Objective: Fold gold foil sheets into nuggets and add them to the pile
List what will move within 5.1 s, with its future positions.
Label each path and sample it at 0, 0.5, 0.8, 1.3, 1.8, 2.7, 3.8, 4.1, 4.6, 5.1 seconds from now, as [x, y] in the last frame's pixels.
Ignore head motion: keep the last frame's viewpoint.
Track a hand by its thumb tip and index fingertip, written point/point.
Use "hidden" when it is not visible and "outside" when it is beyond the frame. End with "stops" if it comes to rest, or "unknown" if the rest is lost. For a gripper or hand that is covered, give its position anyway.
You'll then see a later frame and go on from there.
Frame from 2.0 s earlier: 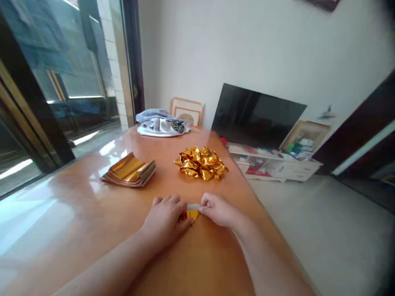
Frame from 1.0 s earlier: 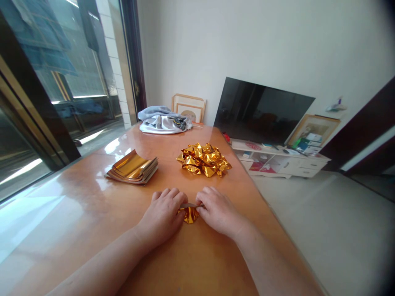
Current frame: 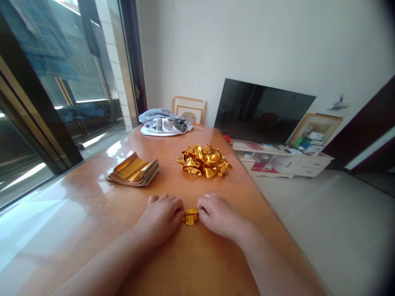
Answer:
gold foil sheet: [191, 217] [190, 217] [190, 218] [189, 216] [188, 217] [190, 216] [184, 219] [184, 284] hidden hidden
left hand: [182, 212]/[181, 216] [180, 213]/[178, 213] [180, 213]/[178, 213] [178, 213]/[185, 211] [185, 212]/[187, 218] [185, 213]/[186, 220] [173, 218]/[179, 214] [156, 291]/[173, 257] unknown
right hand: [204, 211]/[202, 215] [200, 210]/[200, 210] [202, 212]/[202, 211] [198, 212]/[195, 212] [196, 211]/[197, 216] [200, 211]/[201, 215] [198, 213]/[200, 214] [209, 276]/[208, 263] unknown

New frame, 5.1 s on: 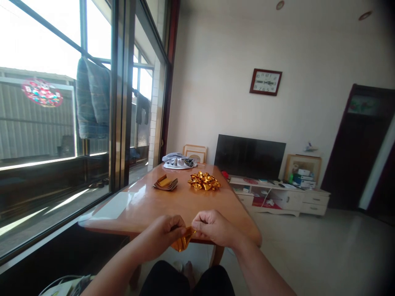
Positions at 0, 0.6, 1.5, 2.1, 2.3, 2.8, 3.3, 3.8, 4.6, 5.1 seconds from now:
gold foil sheet: [183, 238] [189, 250] [188, 223] [189, 243] [189, 230] [193, 238] [192, 226] [193, 225] [195, 229] [195, 228]
left hand: [188, 230]/[185, 237] [193, 247]/[192, 252] [190, 220]/[188, 220] [191, 232]/[186, 224] [188, 220]/[183, 212] [193, 226]/[188, 215] [194, 219]/[191, 225] [188, 217]/[191, 221] [192, 218]/[189, 217] [193, 219]/[194, 215]
right hand: [192, 226]/[195, 231] [198, 232]/[202, 237] [200, 223]/[198, 225] [193, 238]/[190, 238] [196, 229]/[196, 232] [194, 230]/[197, 235] [197, 226]/[197, 231] [200, 227]/[198, 230] [199, 227]/[198, 229] [199, 223]/[198, 227]

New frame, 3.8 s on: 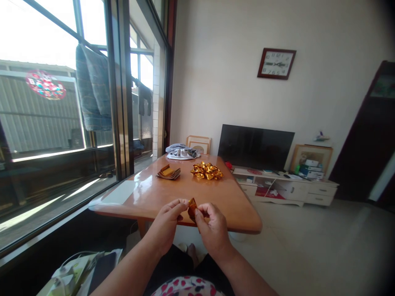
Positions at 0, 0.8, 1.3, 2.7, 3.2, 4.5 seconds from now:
gold foil sheet: [193, 210] [194, 214] [194, 213] [194, 213] [194, 213] [195, 218]
left hand: [187, 203]/[191, 207] [191, 204]/[188, 203] [192, 205]/[193, 202] [192, 203]/[193, 200] [193, 202]/[193, 204] [196, 208]/[193, 202]

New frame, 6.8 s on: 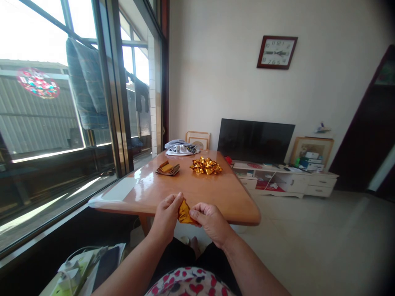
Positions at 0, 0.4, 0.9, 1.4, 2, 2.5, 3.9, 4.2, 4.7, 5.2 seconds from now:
gold foil sheet: [186, 214] [185, 213] [195, 224] [197, 225] [195, 205] [198, 205] [198, 212] [199, 214] [199, 215] [202, 216]
left hand: [184, 195]/[184, 204] [182, 194]/[181, 207] [197, 217]/[197, 222] [200, 220]/[196, 222] [196, 201]/[194, 204] [198, 204]/[196, 204] [200, 205]/[198, 208] [201, 205]/[200, 203] [199, 206]/[196, 199] [205, 210]/[203, 215]
right hand: [190, 211]/[192, 217] [193, 213]/[193, 216] [198, 219]/[198, 222] [203, 219]/[200, 211] [205, 202]/[203, 203] [204, 202]/[201, 199] [199, 202]/[198, 204] [202, 200]/[200, 204] [207, 198]/[204, 201] [205, 200]/[204, 205]

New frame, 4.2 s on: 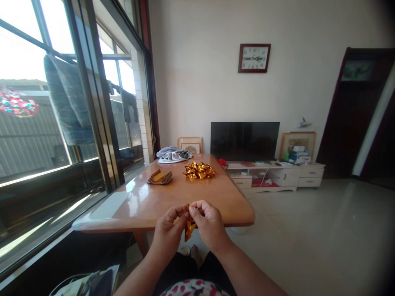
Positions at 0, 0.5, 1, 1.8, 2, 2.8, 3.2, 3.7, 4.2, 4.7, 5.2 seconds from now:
gold foil sheet: [189, 223] [190, 224] [193, 225] [189, 223] [188, 221] [185, 216] [185, 217] [182, 216] [181, 212] [183, 214] [183, 215]
left hand: [191, 213]/[191, 211] [190, 214]/[186, 208] [195, 218]/[194, 223] [184, 228]/[188, 227] [180, 227]/[180, 230] [176, 222]/[178, 220] [178, 219]/[178, 219] [176, 220]/[177, 216] [174, 216]/[172, 209] [179, 219]/[179, 209] [178, 220]/[179, 211]
right hand: [191, 208]/[190, 212] [196, 205]/[195, 208] [195, 207]/[195, 212] [198, 204]/[198, 210] [199, 205]/[198, 210] [194, 211]/[197, 210] [194, 215]/[196, 211] [192, 222]/[191, 218] [192, 216]/[190, 214] [190, 219]/[186, 209] [190, 218]/[185, 210]

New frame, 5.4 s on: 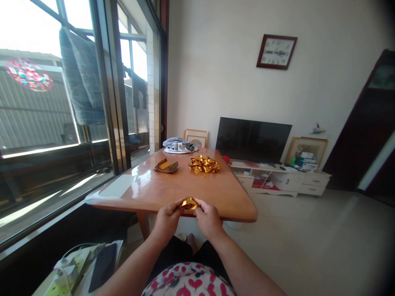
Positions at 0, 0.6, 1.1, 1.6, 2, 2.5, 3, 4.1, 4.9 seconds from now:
left hand: [185, 208]/[186, 199] [184, 207]/[185, 197] [184, 209]/[187, 200] [184, 208]/[186, 199] [185, 210]/[188, 200] [188, 213]/[191, 201] [186, 214]/[191, 202] [182, 211]/[179, 210] [181, 199]/[188, 202]
right hand: [196, 207]/[191, 199] [196, 208]/[192, 200] [197, 208]/[191, 201] [197, 209]/[195, 199] [196, 211]/[193, 199] [196, 213]/[190, 202] [196, 213]/[189, 203] [196, 210]/[194, 209] [199, 204]/[199, 213]

